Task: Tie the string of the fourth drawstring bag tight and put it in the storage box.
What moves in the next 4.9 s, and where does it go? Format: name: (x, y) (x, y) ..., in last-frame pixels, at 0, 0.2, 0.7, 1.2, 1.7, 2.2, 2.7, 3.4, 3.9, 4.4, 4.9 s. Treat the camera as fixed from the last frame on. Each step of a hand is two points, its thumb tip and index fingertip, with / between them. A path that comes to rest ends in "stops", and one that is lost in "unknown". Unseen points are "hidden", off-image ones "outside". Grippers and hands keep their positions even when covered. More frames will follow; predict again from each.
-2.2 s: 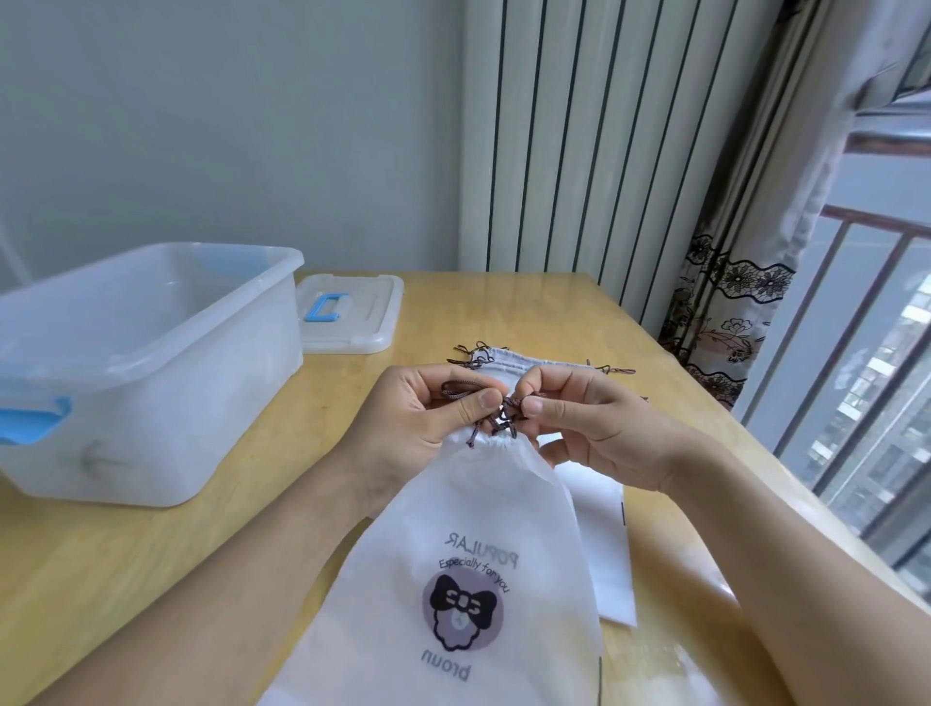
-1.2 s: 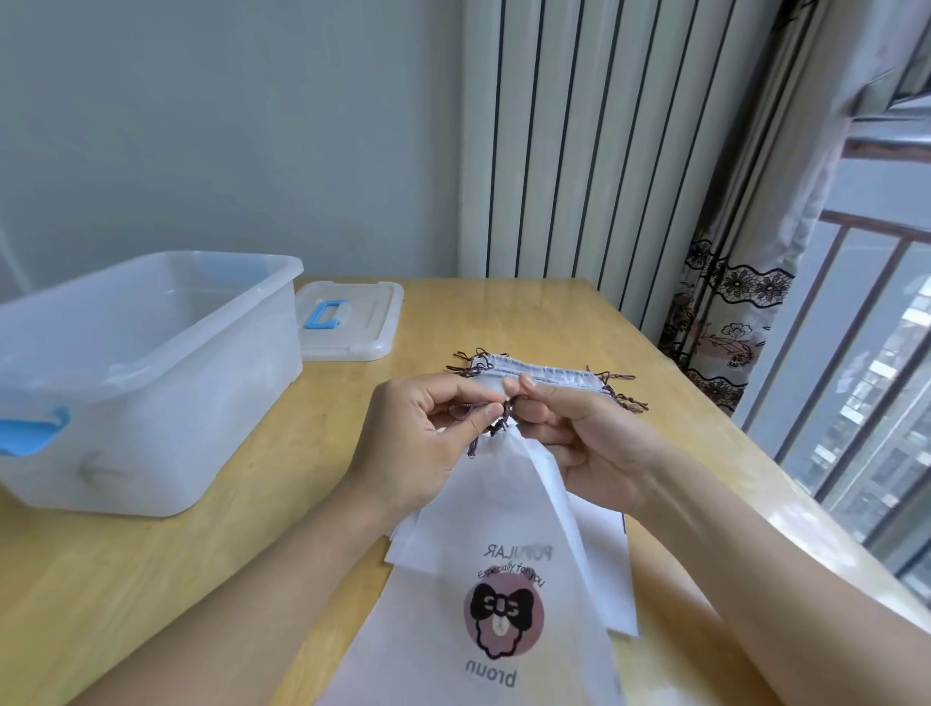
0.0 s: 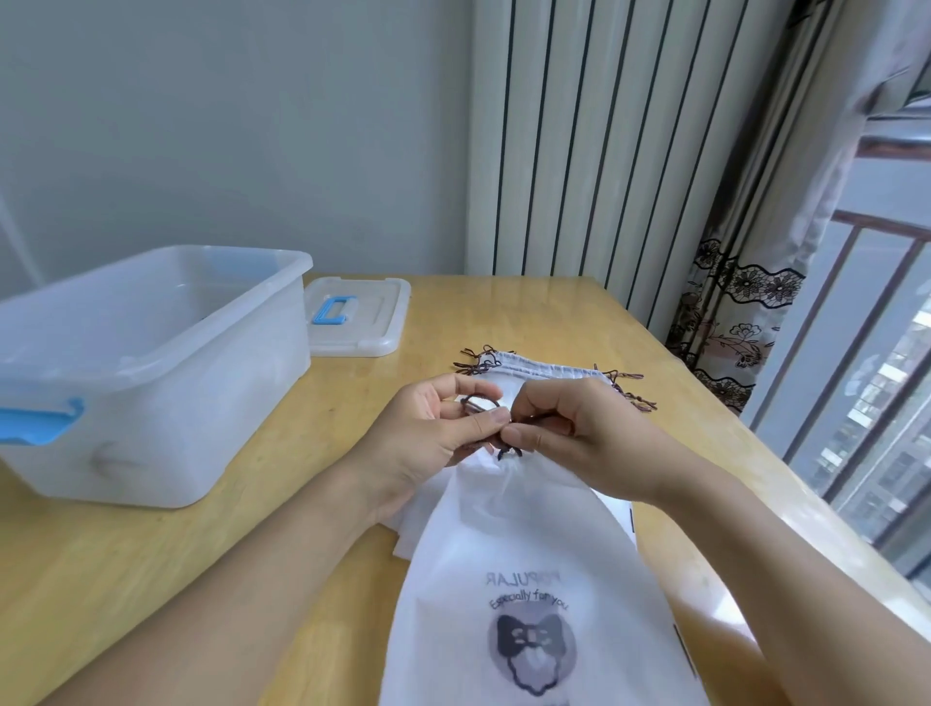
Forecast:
white drawstring bag with bear logo: (529, 619) (532, 619) (491, 597) (497, 589) (478, 580) (503, 579) (468, 594) (470, 578) (456, 574) (455, 583) (453, 584)
left hand: (506, 418)/(503, 400) (507, 422)/(502, 407) (499, 415)/(506, 405) (500, 413)/(509, 415) (504, 405)/(508, 410) (505, 385)/(515, 410) (506, 418)/(490, 432) (480, 402)/(488, 413) (479, 394)/(502, 387) (501, 405)/(519, 384) (497, 402)/(496, 426)
right hand: (504, 426)/(516, 442) (505, 435)/(515, 463) (515, 403)/(539, 439) (512, 402)/(531, 434) (511, 398)/(532, 433) (518, 399)/(542, 429) (509, 406)/(532, 438) (519, 400)/(540, 438) (512, 395)/(532, 434) (516, 398)/(525, 435) (510, 408)/(539, 440)

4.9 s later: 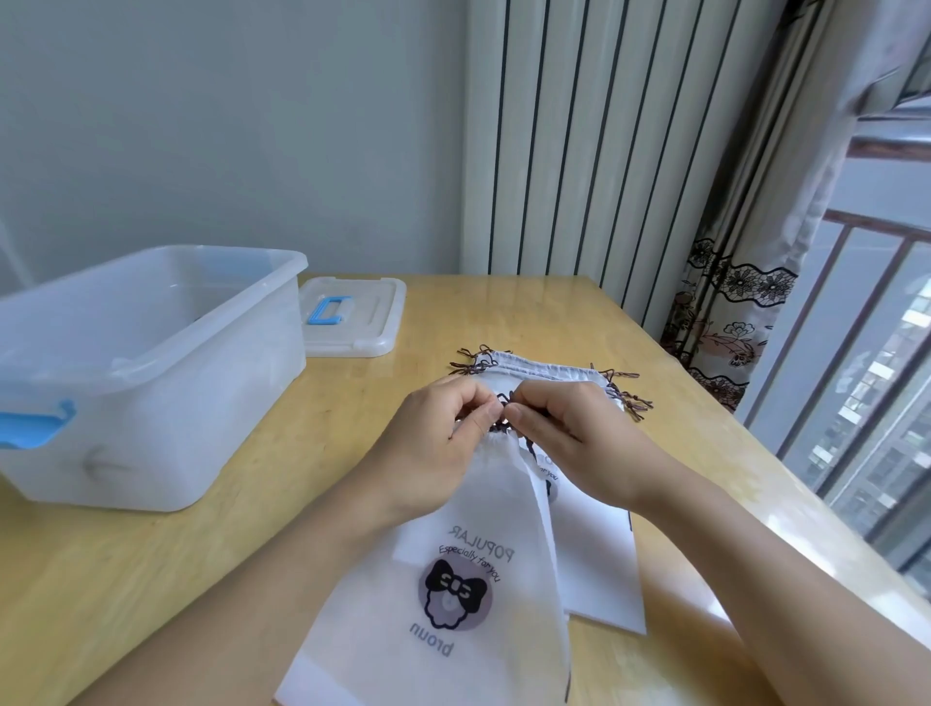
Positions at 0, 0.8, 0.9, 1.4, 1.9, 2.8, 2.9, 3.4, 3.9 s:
white drawstring bag with bear logo: (452, 585) (455, 595) (452, 594) (448, 581) (449, 578) (443, 404) (411, 316) (133, 318) (169, 334)
left hand: (495, 401)/(494, 426) (502, 421)/(509, 418) (506, 418)/(503, 405) (467, 385)/(478, 400) (447, 407)/(439, 420) (428, 316)/(369, 261) (363, 287)/(322, 234) (89, 356)/(84, 328) (132, 397)/(123, 385)
right hand: (508, 407)/(537, 439) (512, 409)/(549, 437) (512, 411)/(546, 439) (510, 398)/(530, 435) (513, 401)/(518, 424) (508, 323)/(489, 332) (479, 260)/(459, 270) (141, 288)/(165, 319) (331, 300)/(338, 338)

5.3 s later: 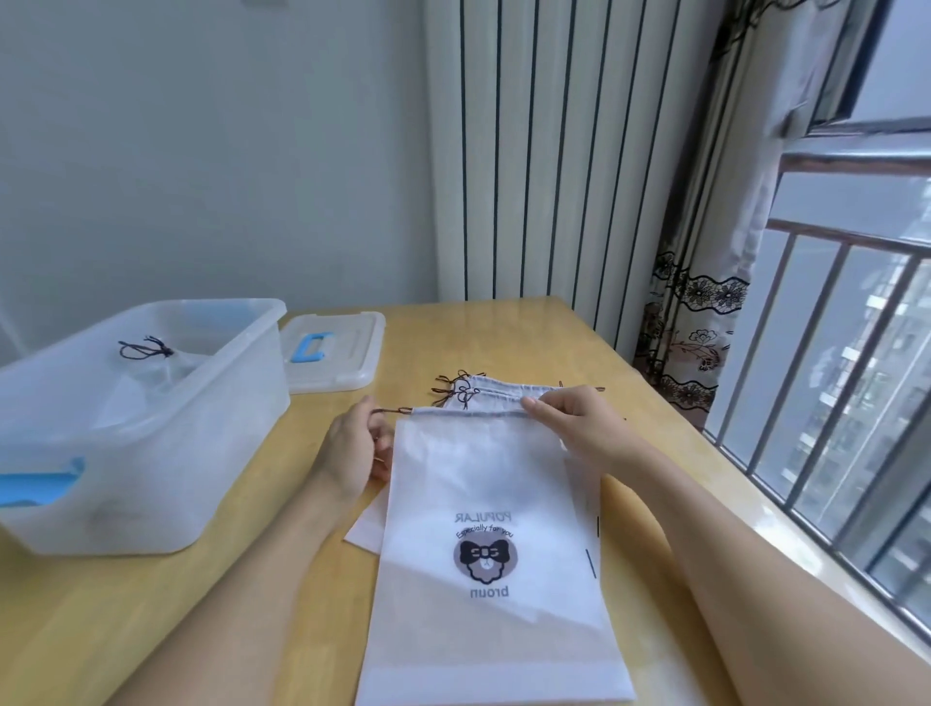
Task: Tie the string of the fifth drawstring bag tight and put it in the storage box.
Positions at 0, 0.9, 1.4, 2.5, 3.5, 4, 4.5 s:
white drawstring bag with bear logo: (486, 550) (474, 537) (476, 527) (472, 551) (524, 556) (487, 589) (447, 631)
left hand: (377, 398)/(383, 441) (351, 400)/(365, 427) (312, 391)/(320, 395) (448, 402)/(398, 365) (459, 417)/(480, 445) (399, 384)/(421, 400) (422, 389)/(436, 417)
right hand: (523, 397)/(565, 429) (548, 399)/(551, 423) (590, 352)/(608, 386) (504, 458)/(511, 476) (517, 457)/(516, 473) (485, 448)/(510, 458) (516, 439)/(503, 427)

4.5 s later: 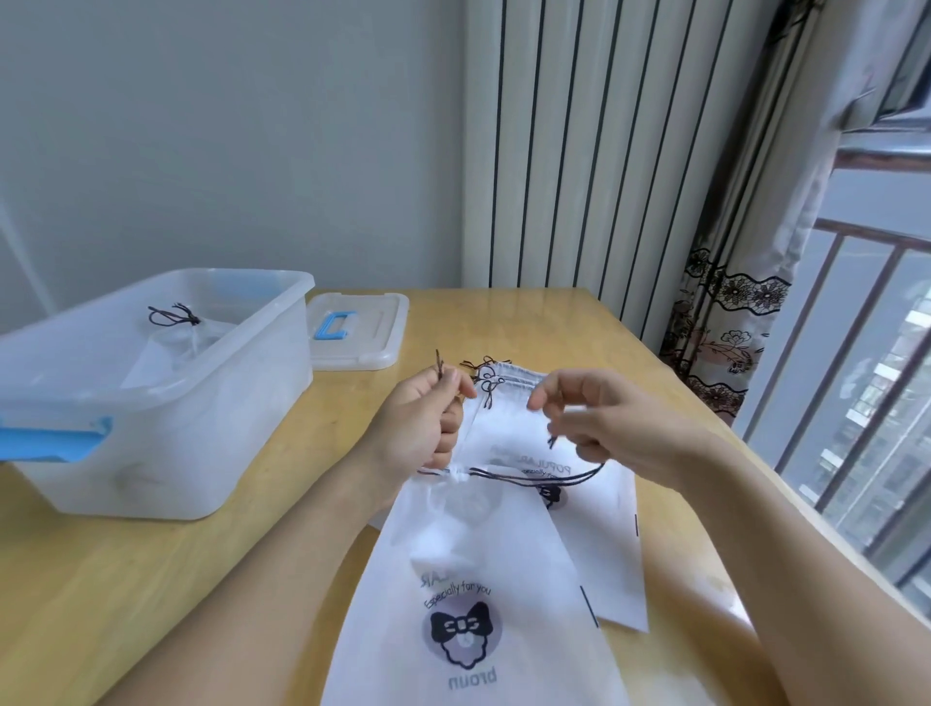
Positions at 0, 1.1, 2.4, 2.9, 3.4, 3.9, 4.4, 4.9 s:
white drawstring bag with bear logo: (464, 619) (483, 648) (549, 598) (556, 615) (544, 611) (470, 559) (472, 561) (456, 552)
left hand: (453, 370)/(466, 400) (524, 438)/(521, 488) (460, 372)/(490, 366) (456, 375)/(492, 401) (447, 351)/(481, 377) (401, 350)/(401, 386) (488, 438)/(432, 437) (477, 409)/(455, 442)
right hand: (548, 428)/(535, 414) (502, 392)/(475, 359) (472, 438)/(491, 464) (499, 405)/(488, 418) (543, 350)/(503, 352) (566, 378)/(550, 388) (508, 437)/(550, 448) (514, 425)/(532, 453)

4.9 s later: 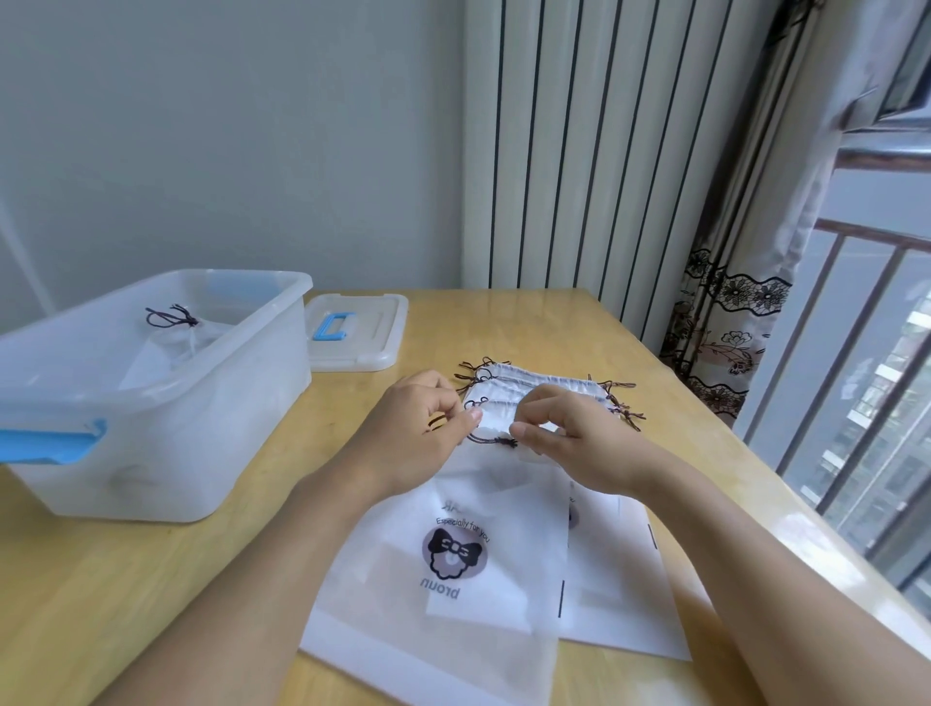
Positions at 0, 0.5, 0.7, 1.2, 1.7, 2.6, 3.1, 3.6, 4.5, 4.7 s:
white drawstring bag with bear logo: (454, 555) (441, 549) (432, 537) (523, 592) (496, 608) (462, 602) (458, 602) (456, 611) (459, 614) (463, 614)
left hand: (475, 410)/(453, 444) (488, 435)/(470, 459) (489, 406)/(489, 456) (478, 400)/(508, 427) (500, 409)/(519, 441) (495, 411)/(523, 435) (502, 418)/(505, 449) (493, 432)/(504, 462) (502, 413)/(526, 452) (512, 417)/(530, 446)
right hand: (513, 427)/(531, 455) (508, 421)/(536, 450) (512, 417)/(528, 447) (509, 403)/(492, 407) (495, 421)/(498, 433) (510, 406)/(531, 413) (523, 407)/(541, 423) (517, 408)/(544, 427) (516, 400)/(551, 421) (522, 395)/(558, 414)

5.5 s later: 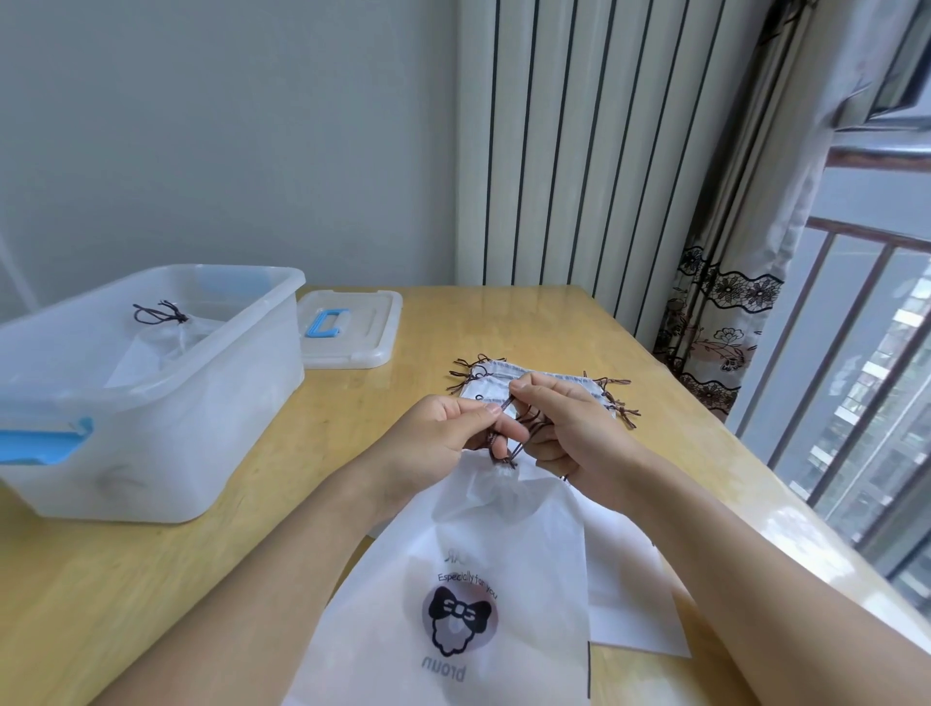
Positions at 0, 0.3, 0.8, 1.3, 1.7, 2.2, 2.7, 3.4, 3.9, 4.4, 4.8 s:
white drawstring bag with bear logo: (458, 614) (458, 612) (464, 611) (465, 616) (472, 615) (472, 631) (477, 613) (479, 618) (481, 622) (483, 625) (479, 633)
left hand: (498, 405)/(525, 440) (505, 411)/(509, 450) (504, 420)/(514, 420) (490, 426)/(516, 422) (509, 418)/(516, 447) (508, 426)/(527, 451) (472, 388)/(512, 425) (485, 397)/(513, 431) (527, 426)/(519, 437) (515, 429)/(519, 434) (519, 436)/(522, 436)
right hand: (512, 387)/(534, 409) (512, 385)/(529, 409) (510, 384)/(523, 409) (529, 399)/(516, 380) (517, 388)/(513, 387) (503, 400)/(501, 398) (512, 413)/(516, 418) (497, 427)/(501, 418) (517, 431)/(499, 406) (527, 408)/(514, 410) (523, 414)/(526, 418)

